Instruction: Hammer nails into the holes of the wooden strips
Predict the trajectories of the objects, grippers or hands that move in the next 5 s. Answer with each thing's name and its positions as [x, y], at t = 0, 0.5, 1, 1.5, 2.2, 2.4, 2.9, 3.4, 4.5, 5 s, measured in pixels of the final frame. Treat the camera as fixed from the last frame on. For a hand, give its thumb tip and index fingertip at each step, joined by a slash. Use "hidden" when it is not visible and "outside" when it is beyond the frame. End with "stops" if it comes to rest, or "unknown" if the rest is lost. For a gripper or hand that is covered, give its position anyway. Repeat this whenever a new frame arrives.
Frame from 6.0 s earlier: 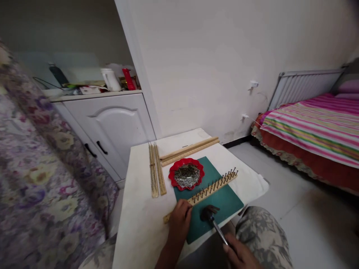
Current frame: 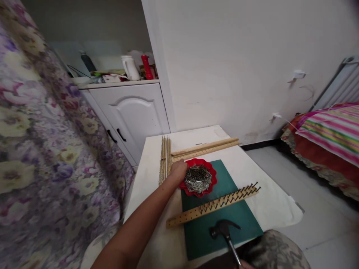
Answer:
claw hammer: hidden [233, 249] [234, 249] [233, 248] [229, 252] [216, 233] [209, 227] [236, 259] hidden hidden
metal nail: hidden [185, 186] [193, 212] [197, 208] [199, 209] [198, 208] hidden hidden hidden hidden
left hand: [183, 168]/[184, 169] [184, 189]/[185, 191] [190, 214]/[194, 217] [193, 211]/[194, 216] [197, 211]/[198, 213] [197, 211]/[198, 214] [196, 212]/[199, 213] [193, 222]/[192, 214] [193, 182]/[198, 181] [201, 171]/[201, 174]

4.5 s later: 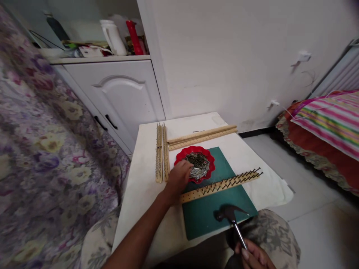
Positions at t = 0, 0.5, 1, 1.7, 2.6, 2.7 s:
claw hammer: hidden hidden hidden [239, 231] [222, 215] [219, 212]
metal nail: hidden hidden [195, 161] [200, 192] stops
left hand: [190, 170]/[195, 168] [199, 158]/[198, 162] [194, 165]/[196, 165] [198, 195]/[199, 194] [200, 196]/[202, 197] [200, 196]/[202, 198]

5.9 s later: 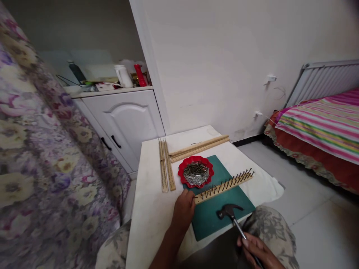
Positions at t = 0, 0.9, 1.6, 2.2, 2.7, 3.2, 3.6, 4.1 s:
claw hammer: [237, 226] [230, 219] [209, 205] [238, 223] [239, 223] [239, 223] [241, 224] [242, 224]
metal nail: hidden hidden hidden hidden hidden hidden [190, 178] [196, 201]
left hand: [191, 199]/[195, 202] [197, 195]/[199, 197] [196, 196]/[199, 199] [193, 188]/[196, 187] [195, 171]/[196, 171] [195, 168]/[197, 169] [189, 182]/[191, 182] [194, 203]/[196, 205]
right hand: [243, 238]/[239, 247] [231, 232]/[231, 238] [210, 216]/[212, 221] [242, 237]/[243, 247] unknown

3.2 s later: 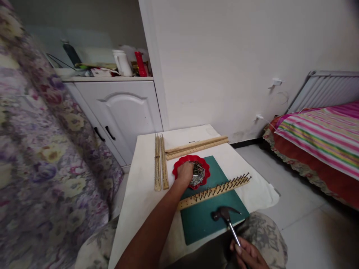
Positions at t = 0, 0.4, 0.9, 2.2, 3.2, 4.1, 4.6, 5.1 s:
claw hammer: [232, 229] [234, 230] [234, 231] [228, 226] [213, 218] hidden hidden [230, 227]
metal nail: hidden [185, 178] [189, 203] [195, 199] [194, 200] hidden hidden hidden
left hand: [191, 168]/[192, 169] [183, 183]/[186, 182] [187, 204]/[189, 207] [195, 202]/[196, 203] [194, 203]/[195, 206] [195, 165]/[195, 165] stops
right hand: [235, 245]/[233, 252] [236, 244]/[233, 249] [237, 245]/[234, 249] [230, 242]/[229, 245] [215, 233]/[216, 240] unknown

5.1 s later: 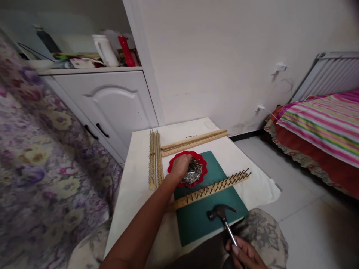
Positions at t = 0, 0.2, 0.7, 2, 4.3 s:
claw hammer: [228, 228] [228, 227] [230, 231] [203, 215] hidden
metal nail: hidden [182, 167] [179, 203] [183, 200] hidden
left hand: [190, 161]/[191, 163] [180, 171]/[183, 172] [173, 206]/[178, 207] [183, 202]/[184, 205] [192, 166]/[194, 167]
right hand: [232, 245]/[228, 253] [232, 245]/[228, 250] [233, 248]/[229, 251] [203, 232]/[203, 236] unknown

